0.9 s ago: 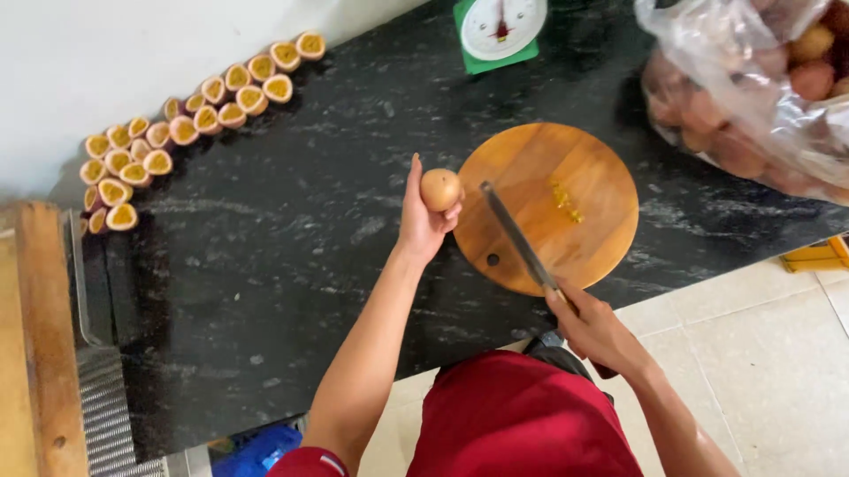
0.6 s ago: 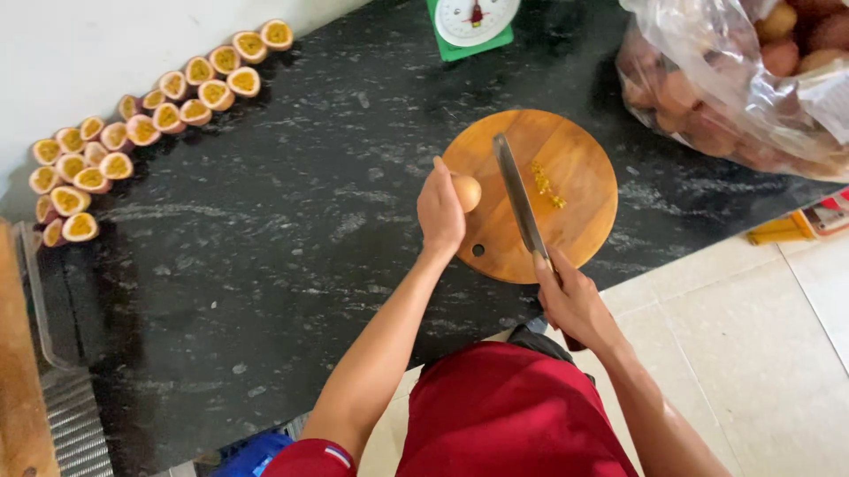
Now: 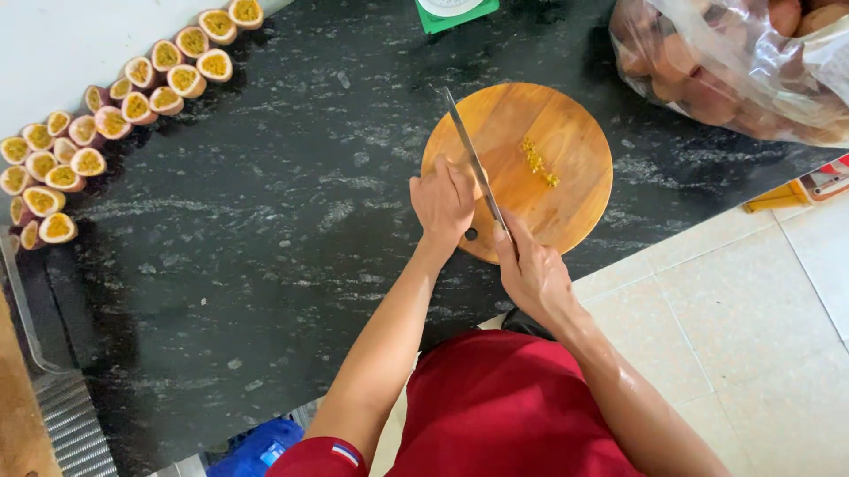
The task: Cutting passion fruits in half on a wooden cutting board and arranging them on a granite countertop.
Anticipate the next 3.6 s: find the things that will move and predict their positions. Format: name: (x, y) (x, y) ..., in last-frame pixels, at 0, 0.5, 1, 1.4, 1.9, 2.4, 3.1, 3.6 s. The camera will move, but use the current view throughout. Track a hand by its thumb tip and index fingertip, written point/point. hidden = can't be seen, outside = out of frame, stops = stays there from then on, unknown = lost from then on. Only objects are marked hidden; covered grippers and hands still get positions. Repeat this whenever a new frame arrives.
kitchen knife: (486, 189) (485, 190) (478, 187) (474, 185) (487, 216) (508, 208) (518, 171) (526, 161)
passion fruit (half): (464, 182) (466, 181) (465, 178) (460, 178) (452, 171) (439, 192) (113, 195) (64, 197)
passion fruit (half): (483, 178) (485, 177) (480, 176) (478, 175) (501, 168) stops
left hand: (458, 165)/(454, 170) (465, 167)/(463, 178) (463, 167)/(459, 178) (455, 164)/(452, 173) (448, 158)/(446, 166) (455, 205)/(433, 173) (139, 192)/(109, 200) (102, 198)/(37, 197)
right hand: (501, 229)/(502, 207) (494, 235)/(499, 207) (493, 238)/(500, 216) (489, 229)/(495, 223) (500, 254)/(505, 236) (526, 250)/(527, 231) (529, 215)/(528, 216) (538, 199)/(537, 208)

